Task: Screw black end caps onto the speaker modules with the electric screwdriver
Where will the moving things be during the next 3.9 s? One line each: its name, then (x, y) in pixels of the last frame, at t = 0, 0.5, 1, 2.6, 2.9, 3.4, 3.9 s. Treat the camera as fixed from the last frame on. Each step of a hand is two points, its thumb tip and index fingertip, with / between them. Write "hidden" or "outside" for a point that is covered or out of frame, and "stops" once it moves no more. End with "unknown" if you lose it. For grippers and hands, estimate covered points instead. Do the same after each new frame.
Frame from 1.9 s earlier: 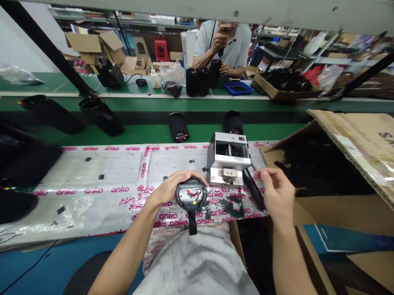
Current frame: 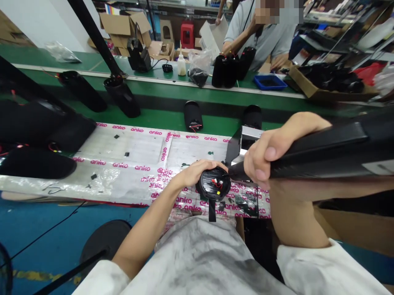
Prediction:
black electric screwdriver: (320, 153) (301, 137) (320, 142) hidden (285, 130) (259, 116) (357, 167)
left hand: (217, 163)/(228, 174) (219, 163)/(223, 173) (218, 162)/(226, 173) (231, 201)/(208, 164) (231, 202)/(209, 165) (230, 203)/(207, 165) (227, 200)/(209, 165)

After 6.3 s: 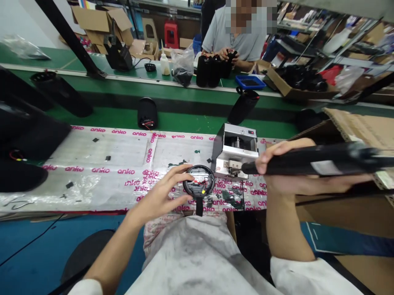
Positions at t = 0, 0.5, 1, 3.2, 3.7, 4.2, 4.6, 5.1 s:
black electric screwdriver: (311, 161) (296, 159) (238, 178) (260, 183) (256, 184) stops
black cylindrical speaker module with strap cap: (199, 183) (200, 180) (197, 180) (148, 103) stops
black cylindrical speaker module: (147, 113) (147, 113) (147, 113) hidden (126, 143) (197, 181) (199, 184) (199, 185)
black end cap with strap: hidden hidden hidden hidden (284, 165) (248, 195) (218, 197) (232, 185)
left hand: (192, 198)/(196, 179) (198, 196)/(192, 186) (199, 197)/(193, 187) unknown
right hand: outside/(278, 156) (372, 166)/(284, 151) (253, 180)/(230, 189) (252, 164)/(254, 162) (284, 173)/(283, 170) (259, 207)/(258, 200) (223, 208)/(221, 205) (240, 198)/(230, 179)

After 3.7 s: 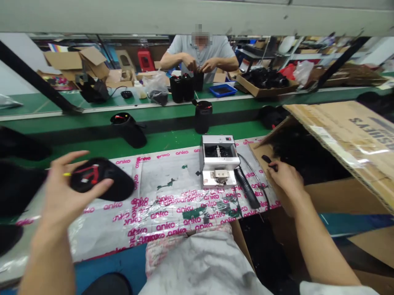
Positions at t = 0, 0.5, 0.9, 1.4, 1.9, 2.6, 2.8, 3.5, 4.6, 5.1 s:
black cylindrical speaker module: (103, 179) (182, 203) (183, 206) (183, 207) (183, 209) (184, 207) (184, 208) (184, 208) (182, 212) (187, 207)
black end cap with strap: (268, 161) (237, 203) (214, 209) (218, 197) (210, 203) (208, 187) (207, 192) (204, 192) (183, 207) (188, 204)
left hand: (115, 179)/(87, 154) (184, 220)/(176, 191) (185, 203)/(181, 209) (194, 205)/(184, 198) (188, 194)/(185, 200) (192, 197)/(193, 200) (193, 196)/(194, 200) (192, 197)/(193, 197) (169, 210)/(177, 188) (175, 204)/(183, 187)
right hand: (270, 169)/(269, 166) (249, 214)/(248, 206) (220, 220)/(218, 218) (227, 211)/(216, 191) (215, 217)/(210, 188) (218, 198)/(202, 172) (213, 207)/(202, 174) (210, 206)/(201, 174) (179, 231)/(180, 188) (194, 213)/(196, 182)

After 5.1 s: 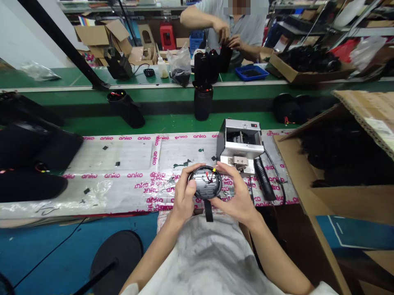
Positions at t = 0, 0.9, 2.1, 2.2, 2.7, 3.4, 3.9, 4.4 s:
left hand: (193, 179)/(201, 167) (186, 181)/(194, 169) (192, 165)/(194, 168) (191, 165)/(198, 166) (193, 169)/(200, 162) (209, 174)/(208, 175) (211, 171)/(205, 172) (188, 178)/(199, 167)
right hand: (209, 192)/(216, 163) (212, 191)/(216, 174) (217, 181)/(216, 175) (216, 180)/(215, 174) stops

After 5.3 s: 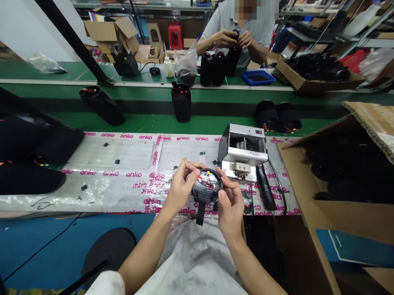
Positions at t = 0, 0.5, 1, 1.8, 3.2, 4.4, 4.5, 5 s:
black electric screwdriver: (265, 188) (265, 188) (265, 188) (348, 182) hidden (377, 188) (360, 183) (306, 167)
left hand: (200, 169)/(195, 174) (200, 168)/(214, 171) (201, 167)/(214, 173) (202, 168)/(218, 173) (204, 167)/(220, 175) (228, 207)/(197, 171) (222, 199)/(204, 170) (228, 204)/(205, 170)
right hand: (219, 190)/(219, 183) (220, 186)/(218, 179) (242, 183)/(238, 180) outside/(329, 170) unknown

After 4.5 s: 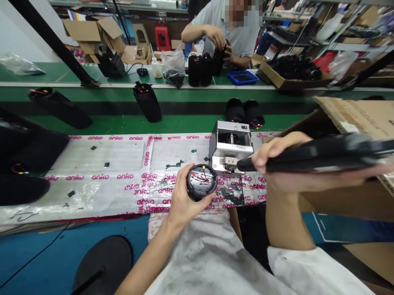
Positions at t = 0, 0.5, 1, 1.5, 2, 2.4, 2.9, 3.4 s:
black electric screwdriver: (311, 156) (278, 150) (207, 139) (225, 120) hidden (302, 148) (261, 153) hidden
left hand: (213, 191)/(194, 165) (219, 195)/(196, 165) (219, 200)/(197, 165) (218, 198)/(196, 165) (214, 200)/(196, 165) (214, 196)/(191, 165) stops
right hand: outside/(274, 154) (335, 143)/(252, 150) unknown

